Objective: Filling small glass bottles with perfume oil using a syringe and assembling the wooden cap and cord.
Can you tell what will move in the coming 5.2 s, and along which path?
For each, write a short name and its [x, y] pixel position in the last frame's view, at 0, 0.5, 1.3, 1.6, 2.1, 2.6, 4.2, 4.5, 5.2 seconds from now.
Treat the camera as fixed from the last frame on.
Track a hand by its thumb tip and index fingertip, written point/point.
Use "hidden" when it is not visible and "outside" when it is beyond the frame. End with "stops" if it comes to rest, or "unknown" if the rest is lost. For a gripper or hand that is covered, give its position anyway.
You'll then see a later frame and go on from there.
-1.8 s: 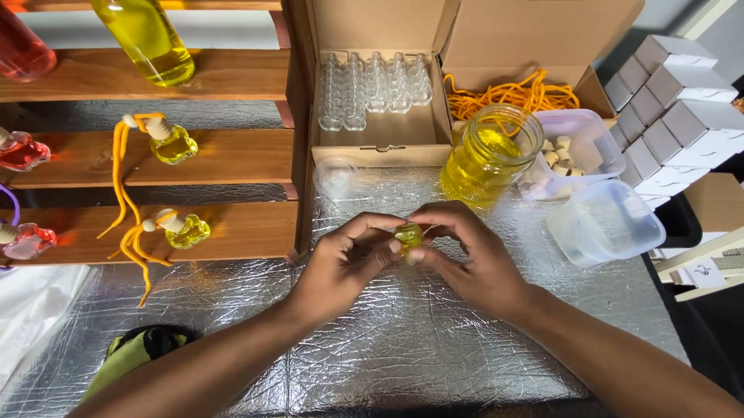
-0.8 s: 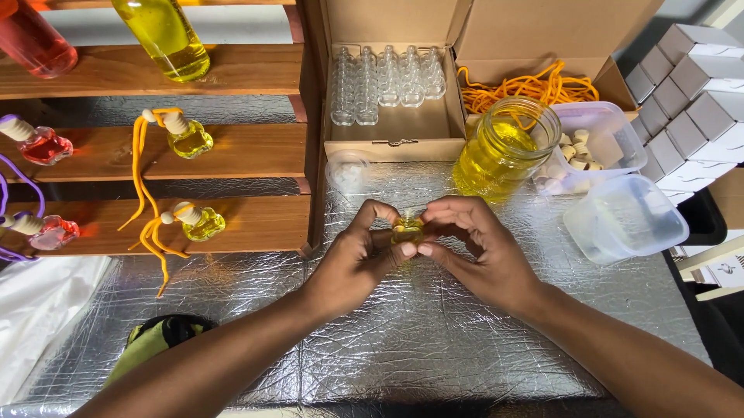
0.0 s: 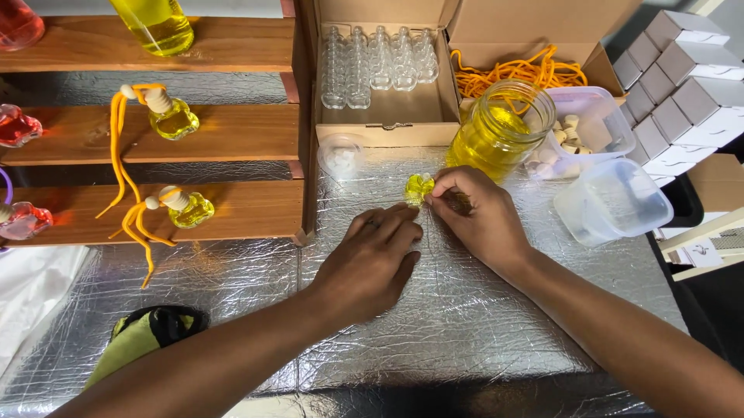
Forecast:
small glass bottle of yellow oil: [418, 188] [410, 174] stops
wooden bottle cap: hidden hidden hidden hidden [593, 153] [474, 240] hidden [437, 258] [437, 271]
orange cord: hidden hidden hidden hidden hidden hidden hidden [531, 57] [493, 123]
left hand: [416, 255]/[419, 240] [418, 262]/[420, 242] [433, 265]/[437, 244] [433, 264]/[435, 244] [433, 265]/[435, 245] [423, 264]/[443, 247] [429, 269]/[451, 262] [429, 269]/[442, 263] [430, 278]/[448, 269]
right hand: [432, 199]/[435, 192] [423, 182]/[424, 174] [589, 127]/[580, 140] [574, 128]/[575, 142] [615, 162]/[584, 138] [484, 255]/[465, 245] [559, 53]/[567, 71] [535, 57]/[546, 63] unknown

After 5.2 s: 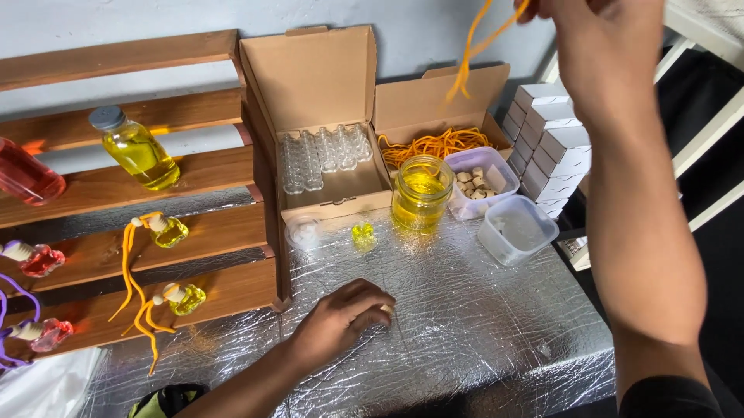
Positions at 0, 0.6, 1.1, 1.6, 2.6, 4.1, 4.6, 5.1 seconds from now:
wooden bottle cap: [385, 309] [360, 279] [358, 278] [356, 273] [362, 275] [365, 275] [367, 273] [368, 283]
orange cord: [409, 188] [384, 251] [380, 242] [386, 237] stops
left hand: [382, 316]/[391, 306] [368, 288]/[365, 271] [363, 284]/[362, 267] [364, 281]/[363, 261] [374, 290]/[363, 274] [370, 282]/[362, 265] [368, 284]/[363, 268] [373, 290]/[371, 276]

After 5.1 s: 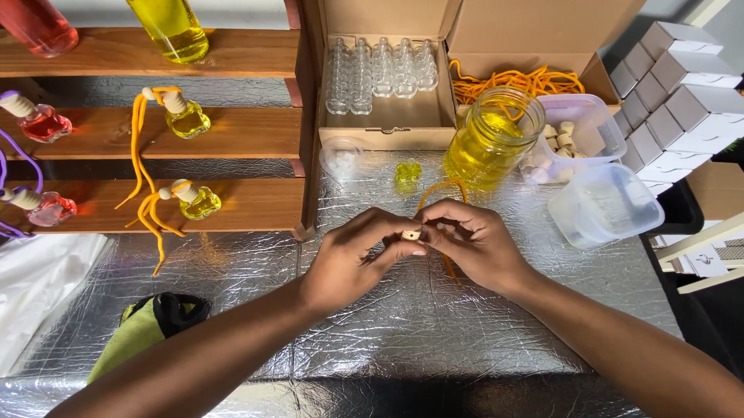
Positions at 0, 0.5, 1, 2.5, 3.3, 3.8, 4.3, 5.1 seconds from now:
wooden bottle cap: [410, 235] [412, 237] [408, 230] [408, 225] [427, 212] [417, 228] [419, 225] [426, 218]
orange cord: [444, 182] [433, 192] [426, 192] [428, 192] [420, 200] [427, 198] [425, 202] [441, 217]
left hand: [414, 245]/[416, 227] [416, 247]/[419, 227] [411, 240]/[413, 218] [397, 220]/[398, 223] [378, 206]/[382, 211] [406, 226]/[407, 226] [400, 237]/[400, 237] [401, 247]/[404, 248]
right hand: [427, 232]/[418, 228] [422, 230]/[414, 234] [425, 230]/[412, 227] [424, 237]/[414, 212] [436, 223]/[428, 197] [427, 237]/[416, 216] [430, 233]/[420, 210] [437, 228]/[430, 203]

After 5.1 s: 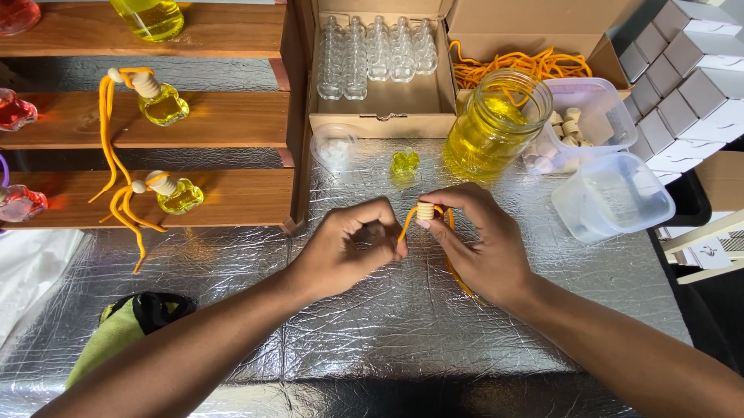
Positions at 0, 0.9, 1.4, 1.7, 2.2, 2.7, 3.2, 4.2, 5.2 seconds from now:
wooden bottle cap: [425, 211] [423, 213] [419, 215] [417, 219] [420, 216] [416, 223] [413, 220] [417, 237] [462, 169]
orange cord: [442, 210] [440, 215] [434, 218] [430, 218] [431, 214] [427, 222] [423, 220] [409, 236] [457, 170]
left hand: [398, 242]/[402, 244] [395, 229]/[401, 231] [402, 231]/[400, 236] [397, 234]/[400, 238] [401, 228]/[403, 229] [401, 223]/[410, 218] [407, 230]/[403, 224] [402, 223]/[444, 268] [431, 296]/[444, 284]
right hand: [437, 221]/[429, 195] [433, 224]/[427, 199] [430, 225]/[423, 201] [427, 227]/[421, 204] [431, 224]/[424, 201] [424, 230]/[420, 206] [415, 239]/[398, 205] [429, 239]/[411, 222] [475, 168]/[458, 161]

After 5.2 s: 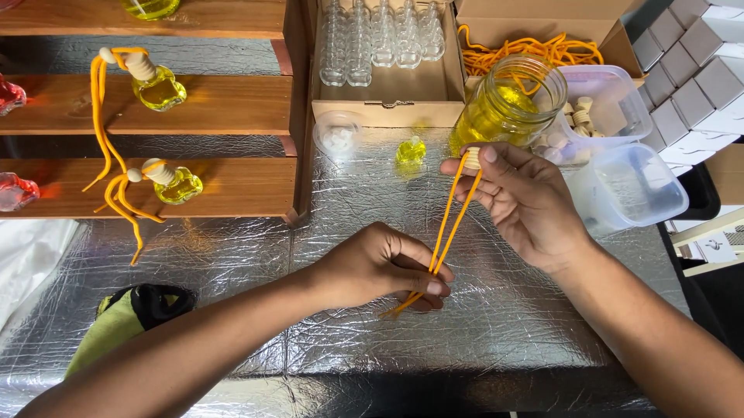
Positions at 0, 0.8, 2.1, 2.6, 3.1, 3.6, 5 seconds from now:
wooden bottle cap: [472, 160] [467, 155] [440, 168] [440, 172] [415, 205] [416, 205] [415, 219]
orange cord: [467, 160] [462, 155] [437, 168] [434, 171] [415, 209] [424, 204] [412, 219]
left hand: [439, 291]/[452, 278] [443, 302]/[444, 286] [453, 307]/[429, 323] [454, 274]/[439, 282] [406, 205]/[404, 207] [403, 202]/[404, 206] [413, 206]/[404, 205]
right hand: [486, 159]/[469, 152] [477, 154]/[463, 149] [447, 167]/[440, 161] [447, 172]/[435, 168] [421, 215]/[414, 192] [421, 221]/[416, 193] [417, 225]/[410, 208]

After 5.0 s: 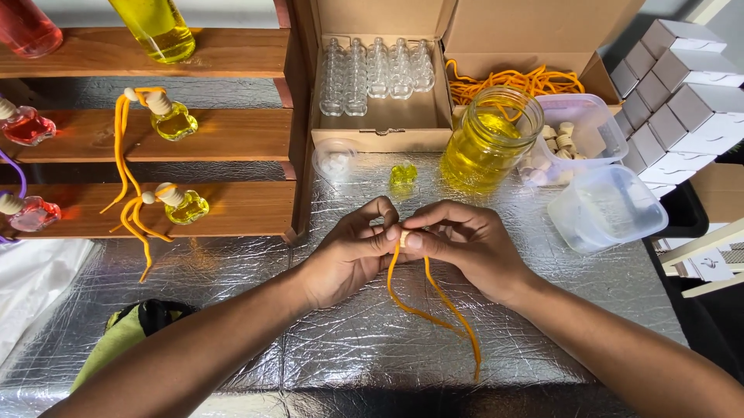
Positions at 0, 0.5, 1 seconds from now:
wooden bottle cap: [406, 238] [416, 215] [416, 219]
orange cord: [402, 238] [411, 216] [411, 221]
left hand: [403, 225]/[395, 225] [427, 246]/[417, 234] [424, 255]/[429, 241]
right hand: [408, 243]/[401, 227] [423, 219]/[420, 203] [423, 221]/[415, 205]

